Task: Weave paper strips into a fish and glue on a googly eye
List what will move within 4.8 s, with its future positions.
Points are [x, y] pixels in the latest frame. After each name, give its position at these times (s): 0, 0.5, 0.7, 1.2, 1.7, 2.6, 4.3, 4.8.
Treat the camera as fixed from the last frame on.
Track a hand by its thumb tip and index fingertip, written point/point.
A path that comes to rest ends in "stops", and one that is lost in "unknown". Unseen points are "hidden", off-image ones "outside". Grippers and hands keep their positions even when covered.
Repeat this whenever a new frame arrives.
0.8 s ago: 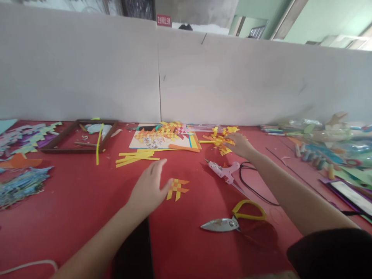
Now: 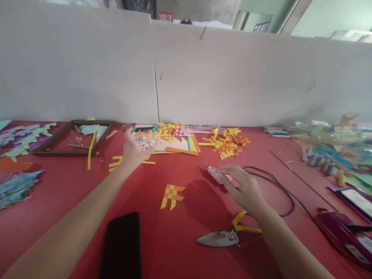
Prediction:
clear plastic googly eye container: [146, 140] [172, 183] [170, 187] [176, 198] [174, 201] [173, 198] [168, 188] [169, 161]
left hand: [155, 148]/[135, 128] [175, 201]/[156, 170] [175, 204]/[158, 171] [179, 217]/[173, 181] [180, 219]/[166, 184] [179, 218]/[164, 181] [173, 203]/[154, 174] [172, 169]/[165, 148]
right hand: [222, 173]/[216, 173] [199, 177]/[193, 177] [188, 181]/[185, 184] [186, 194]/[188, 204] [186, 195]/[187, 204] [182, 196]/[186, 198] [188, 182]/[192, 186] [202, 180]/[201, 187]

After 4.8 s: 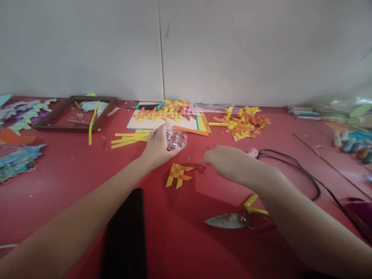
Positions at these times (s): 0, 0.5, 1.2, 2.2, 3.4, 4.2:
woven yellow and orange paper fish: [178, 173] [181, 172] [180, 185] [183, 183] [181, 183] [180, 180]
pink hot glue gun: [252, 153] [237, 159] [239, 182] [228, 194] [228, 198] [231, 198]
left hand: [178, 149]/[170, 125] [182, 168]/[170, 166] [186, 177]/[184, 167] [184, 177]/[182, 176] [182, 177]/[176, 175] [184, 178]/[178, 178]
right hand: [212, 161]/[209, 169] [261, 157]/[239, 150] [229, 181]/[222, 175] [220, 195]/[218, 183] [220, 196]/[217, 185] [226, 189]/[224, 190]

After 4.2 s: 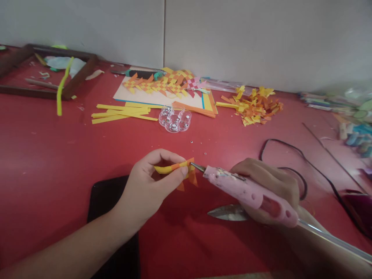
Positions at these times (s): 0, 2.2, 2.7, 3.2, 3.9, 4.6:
woven yellow and orange paper fish: [185, 170] [184, 169] [183, 169] [181, 167] [188, 177] [191, 179]
pink hot glue gun: [248, 192] hidden [248, 193] [243, 156] [245, 147] [245, 147]
small googly eye: [205, 153] [205, 153] [205, 153] [205, 153] [205, 153] [203, 164]
left hand: [189, 167]/[181, 166] [188, 169]/[188, 162] [189, 168]/[189, 162] [184, 162]/[181, 158] [191, 172]/[187, 165] [192, 174]/[188, 168]

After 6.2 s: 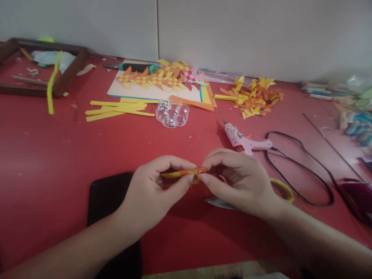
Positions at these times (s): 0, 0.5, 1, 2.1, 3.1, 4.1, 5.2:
woven yellow and orange paper fish: [192, 174] [193, 175] [193, 176] [194, 180] [188, 172] [200, 178] [188, 165]
small googly eye: [201, 172] hidden hidden [200, 173] [193, 162] hidden hidden
left hand: [192, 177]/[194, 172] [193, 179]/[194, 175] [193, 179]/[195, 175] [194, 176]/[192, 158] [189, 165]/[182, 159] [197, 173]/[197, 173] [185, 159]/[179, 167]
right hand: [201, 175]/[203, 177] [203, 176]/[206, 180] [204, 176]/[205, 181] [228, 141]/[230, 158] [265, 117]/[272, 137] [205, 171]/[202, 171] unknown

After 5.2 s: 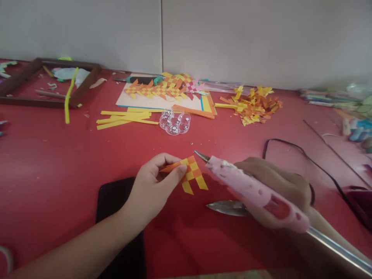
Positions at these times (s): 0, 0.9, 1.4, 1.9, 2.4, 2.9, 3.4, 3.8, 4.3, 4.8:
woven yellow and orange paper fish: [189, 170] [189, 169] [189, 169] [188, 169] [202, 184] [201, 187] [192, 175] [189, 173] [189, 179] [190, 180]
pink hot glue gun: hidden [246, 190] [246, 189] [241, 165] [236, 141] [245, 145] stops
small googly eye: hidden hidden hidden hidden [206, 184] [210, 198] [199, 171] hidden hidden hidden
small googly eye: [192, 143] [192, 143] [192, 143] [192, 143] [192, 143] hidden hidden hidden [195, 167] [194, 167]
left hand: [187, 165]/[181, 172] [187, 166]/[180, 173] [187, 167]/[181, 173] [182, 170]/[181, 173] [190, 186]/[195, 191] [191, 193]/[197, 209] [186, 177]/[187, 178] [186, 168]/[179, 164] [191, 173]/[187, 165] [188, 174]/[185, 162]

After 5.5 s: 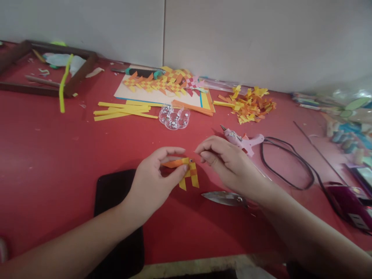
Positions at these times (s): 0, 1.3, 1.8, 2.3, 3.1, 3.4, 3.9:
woven yellow and orange paper fish: [187, 169] [189, 166] [189, 166] [190, 167] [190, 163] [191, 162] [192, 159]
small googly eye: [190, 160] hidden hidden hidden [191, 154] [191, 151] [190, 149]
left hand: [188, 166]/[182, 154] [185, 168]/[180, 157] [185, 167]/[179, 157] [184, 169]/[180, 162] [186, 157]/[181, 158] [183, 157]/[180, 163] [184, 156]/[183, 164]
right hand: [202, 152]/[197, 158] [201, 168]/[199, 169] [201, 168]/[199, 170] [201, 167]/[198, 170] [199, 163]/[199, 163] [199, 159]/[202, 166] [201, 151]/[206, 160]

